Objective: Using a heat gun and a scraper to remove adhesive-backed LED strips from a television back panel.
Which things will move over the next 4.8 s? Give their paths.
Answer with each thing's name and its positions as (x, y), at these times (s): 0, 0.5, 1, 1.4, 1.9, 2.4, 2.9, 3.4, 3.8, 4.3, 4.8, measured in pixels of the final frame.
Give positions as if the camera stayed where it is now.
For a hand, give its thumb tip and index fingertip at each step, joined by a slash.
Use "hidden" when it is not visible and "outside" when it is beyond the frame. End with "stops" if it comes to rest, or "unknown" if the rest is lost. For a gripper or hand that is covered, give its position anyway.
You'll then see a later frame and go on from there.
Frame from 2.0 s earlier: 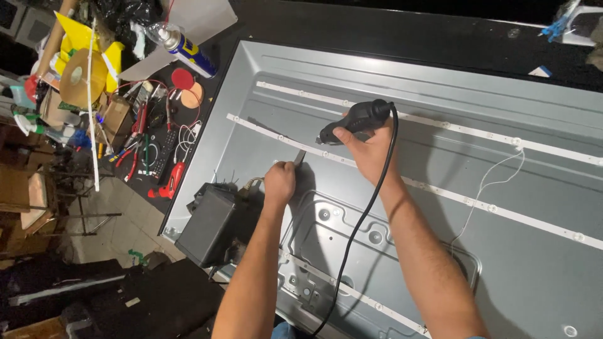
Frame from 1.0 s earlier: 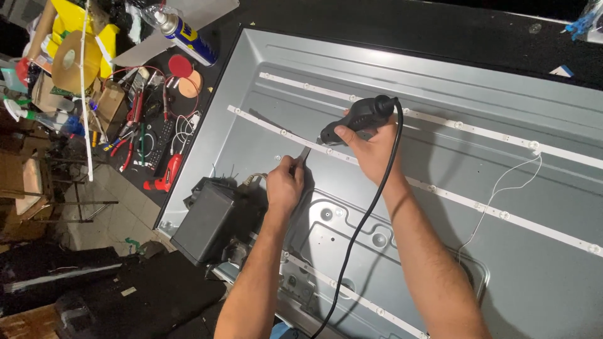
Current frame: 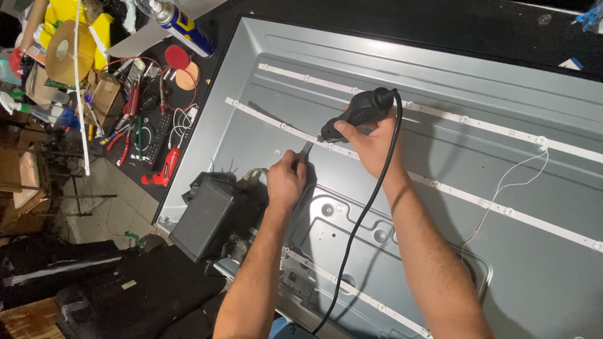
left hand: (299, 164)/(298, 163) (299, 165)/(298, 162) (301, 163)/(299, 161) (299, 155)/(298, 161) (299, 152)/(300, 163) (295, 156)/(299, 166) (296, 155)/(299, 166) (296, 155)/(298, 166) (297, 154)/(300, 165) (303, 161)/(299, 165) (294, 150)/(294, 161)
right hand: (335, 122)/(354, 105) (336, 120)/(354, 104) (336, 119)/(356, 103) (342, 122)/(363, 102) (342, 121)/(357, 106) (347, 122)/(366, 105) (341, 122)/(360, 107) (346, 119)/(363, 105) (338, 123)/(356, 105) (341, 123)/(358, 106) (339, 123)/(353, 109)

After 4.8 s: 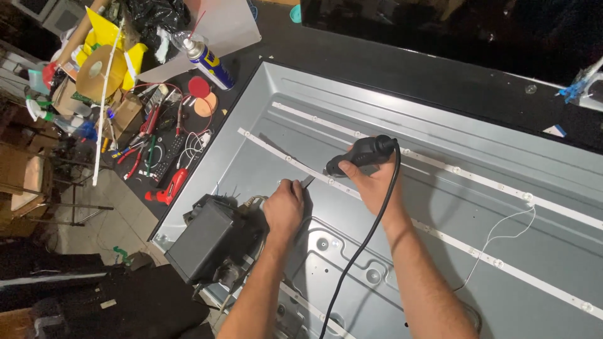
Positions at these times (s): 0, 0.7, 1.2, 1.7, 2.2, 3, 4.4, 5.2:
black corded heat gun: (363, 154) (366, 154) (367, 151) (372, 148) (369, 149) (370, 148) (379, 145) (385, 143)
flat metal scraper blade: (306, 183) (308, 183) (308, 184) (308, 185) (309, 185) (310, 186) (313, 186) (319, 190)
left hand: (295, 181)/(294, 192) (300, 186)/(295, 196) (300, 187)/(296, 196) (302, 189)/(297, 197) (303, 190)/(298, 198) (304, 191)/(299, 197) (306, 192)/(301, 198) (314, 194)/(308, 202)
right hand: (338, 161)/(352, 150) (340, 159)/(354, 147) (343, 157)/(360, 144) (348, 155)/(365, 142) (345, 155)/(362, 141) (345, 154)/(358, 143) (354, 150)/(372, 139) (361, 148)/(379, 139)

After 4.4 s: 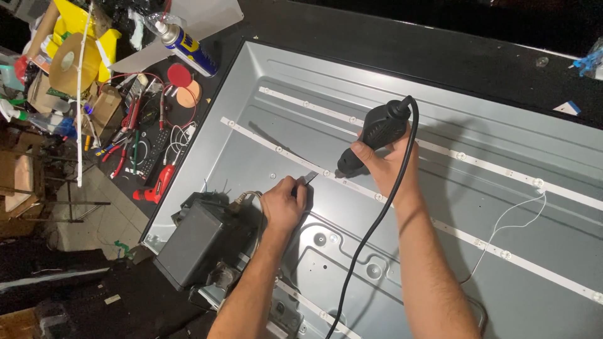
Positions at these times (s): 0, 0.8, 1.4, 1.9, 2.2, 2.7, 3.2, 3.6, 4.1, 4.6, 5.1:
flat metal scraper blade: (308, 178) (314, 182) (315, 184) (318, 182) (318, 182) (319, 182) (317, 180) (320, 181) stops
left hand: (300, 184)/(296, 191) (309, 187)/(304, 195) (313, 191)/(307, 196) (313, 188)/(309, 195) (313, 189)/(309, 197) (314, 188)/(308, 196) (312, 184)/(305, 191) (315, 186)/(307, 193) (312, 186)/(306, 193) (319, 193)/(311, 197) (314, 180)/(309, 195)
right hand: (349, 141)/(369, 127) (357, 138)/(376, 126) (356, 138)/(375, 127) (358, 137)/(379, 125) (357, 137)/(377, 126) (357, 137)/(377, 126) stops

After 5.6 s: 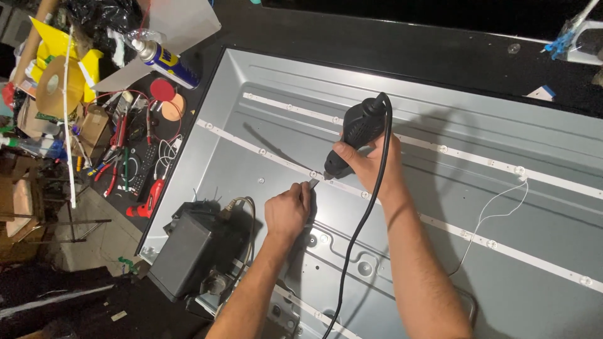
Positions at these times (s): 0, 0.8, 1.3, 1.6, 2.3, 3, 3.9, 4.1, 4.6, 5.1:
black corded heat gun: (358, 133) (367, 129) (368, 129) (370, 128) (375, 127) (372, 129) (363, 133) (360, 135) (361, 133) (368, 132)
left hand: (305, 185)/(300, 200) (307, 185)/(303, 200) (309, 187)/(304, 201) (309, 188)/(304, 200) (305, 205)/(299, 199) (310, 194)/(302, 198) stops
right hand: (333, 143)/(349, 130) (341, 138)/(356, 129) (342, 138)/(358, 125) (344, 137)/(360, 123) (348, 136)/(368, 122) (347, 138)/(364, 124) (339, 142)/(353, 129) (337, 145)/(348, 134) (337, 144)/(353, 133) (342, 141)/(360, 127)

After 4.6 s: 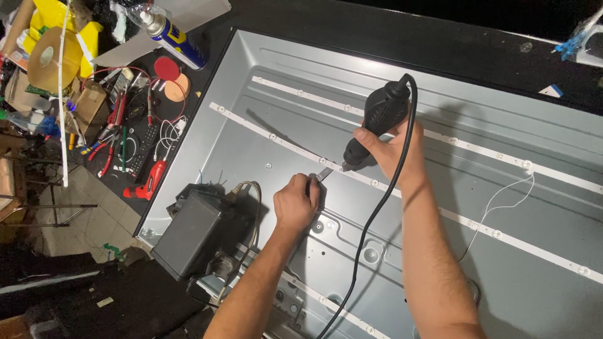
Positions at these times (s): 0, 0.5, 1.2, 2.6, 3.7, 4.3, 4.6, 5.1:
black corded heat gun: (380, 119) (386, 118) (389, 119) (393, 120) (377, 121) stops
right hand: (355, 129)/(371, 118) (360, 126)/(378, 113) (363, 124)/(383, 111) (370, 122)/(390, 110) (352, 129)/(369, 114) (352, 132)/(369, 116) stops

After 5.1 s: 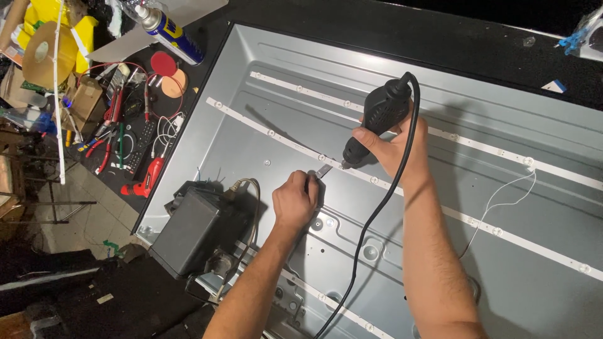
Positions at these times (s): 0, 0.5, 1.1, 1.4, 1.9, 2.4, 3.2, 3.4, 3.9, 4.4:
black corded heat gun: (381, 116) (383, 117) (385, 117) (388, 118) (395, 117) (391, 116) (374, 118) (369, 119) (373, 119) (391, 114)
right hand: (354, 129)/(373, 112) (355, 127)/(372, 113) (357, 124)/(377, 112) (364, 122)/(385, 111) (371, 121)/(391, 108) (368, 120)/(389, 109) (348, 129)/(366, 113) (346, 132)/(364, 115) (347, 131)/(366, 115) (364, 121)/(387, 108)

